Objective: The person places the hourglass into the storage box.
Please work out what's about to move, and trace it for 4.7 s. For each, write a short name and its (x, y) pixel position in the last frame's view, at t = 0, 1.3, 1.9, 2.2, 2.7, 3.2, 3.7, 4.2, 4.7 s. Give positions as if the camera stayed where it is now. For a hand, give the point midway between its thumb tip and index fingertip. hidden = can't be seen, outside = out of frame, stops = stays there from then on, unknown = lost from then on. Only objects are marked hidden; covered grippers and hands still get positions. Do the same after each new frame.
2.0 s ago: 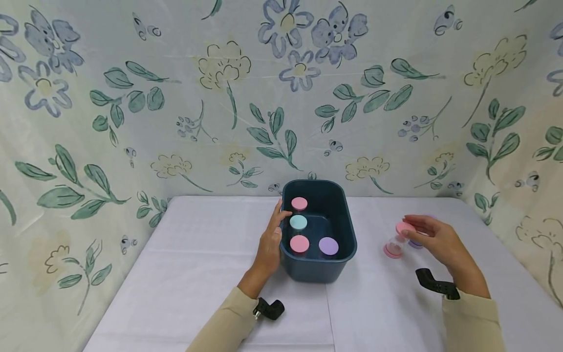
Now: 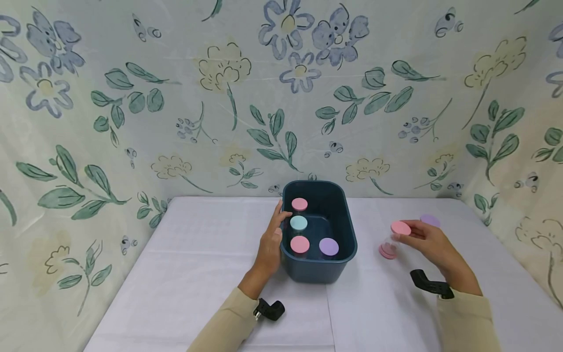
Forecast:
pink hourglass: (394, 240) (389, 229) (386, 226) (387, 222) (389, 219) (374, 215) (364, 210) (351, 209) (341, 209)
right hand: (403, 229) (399, 217) (395, 214) (396, 208) (397, 203) (381, 201) (372, 196) (361, 194) (349, 194)

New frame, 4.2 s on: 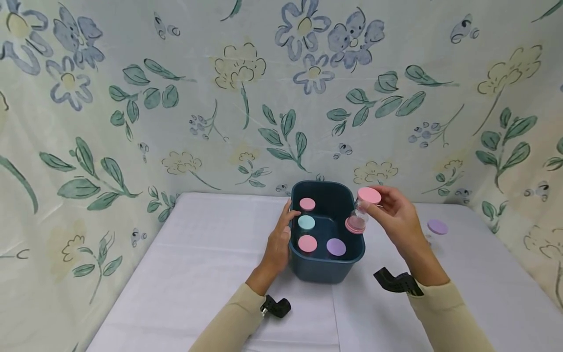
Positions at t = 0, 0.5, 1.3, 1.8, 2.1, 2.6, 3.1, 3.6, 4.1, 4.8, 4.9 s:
pink hourglass: (362, 210) (352, 210) (346, 213) (340, 218) (337, 219) (332, 223) (331, 227) (330, 230) stops
right hand: (371, 196) (360, 195) (353, 200) (346, 207) (343, 209) (339, 214) (337, 220) (336, 223) stops

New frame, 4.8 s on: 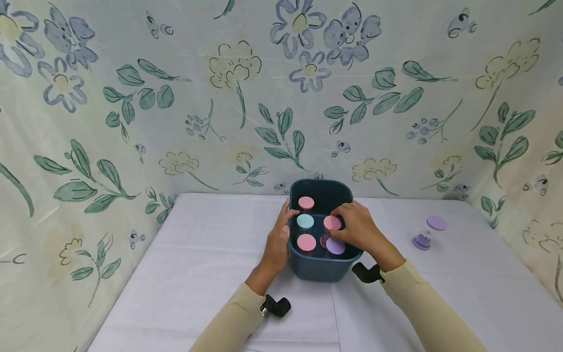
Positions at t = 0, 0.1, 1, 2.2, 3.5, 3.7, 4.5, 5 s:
right hand: (335, 224) (336, 224) (334, 224) (340, 210) (402, 200) (410, 199) (437, 203) (447, 209)

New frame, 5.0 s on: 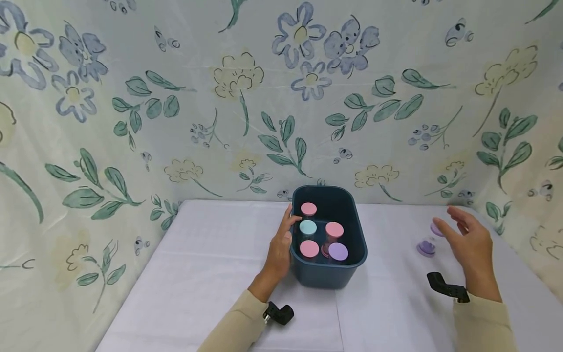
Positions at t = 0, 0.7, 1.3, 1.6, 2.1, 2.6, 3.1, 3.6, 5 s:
purple hourglass: (433, 240) (433, 240) (433, 239) (433, 238) (433, 239) (433, 238) (429, 236) (418, 228) (398, 197)
right hand: (450, 214) (450, 219) (447, 224) (446, 226) (446, 230) (446, 231) (441, 226) (429, 217) (409, 184)

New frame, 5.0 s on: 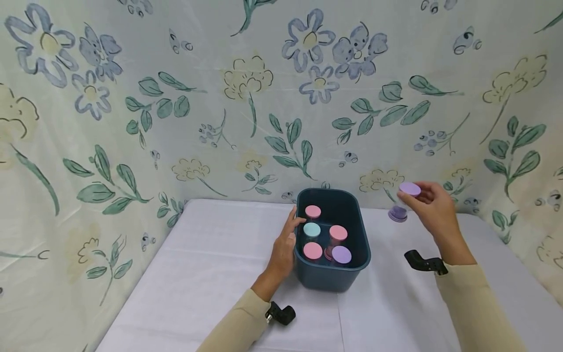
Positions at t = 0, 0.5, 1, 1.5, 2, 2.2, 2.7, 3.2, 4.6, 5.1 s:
purple hourglass: (404, 201) (391, 193) (370, 188) (353, 192) (350, 198) (348, 200) (343, 206) (337, 209) (332, 220) (331, 222)
right hand: (414, 189) (399, 180) (376, 174) (359, 180) (356, 186) (354, 189) (347, 196) (343, 200) (338, 214) (338, 215)

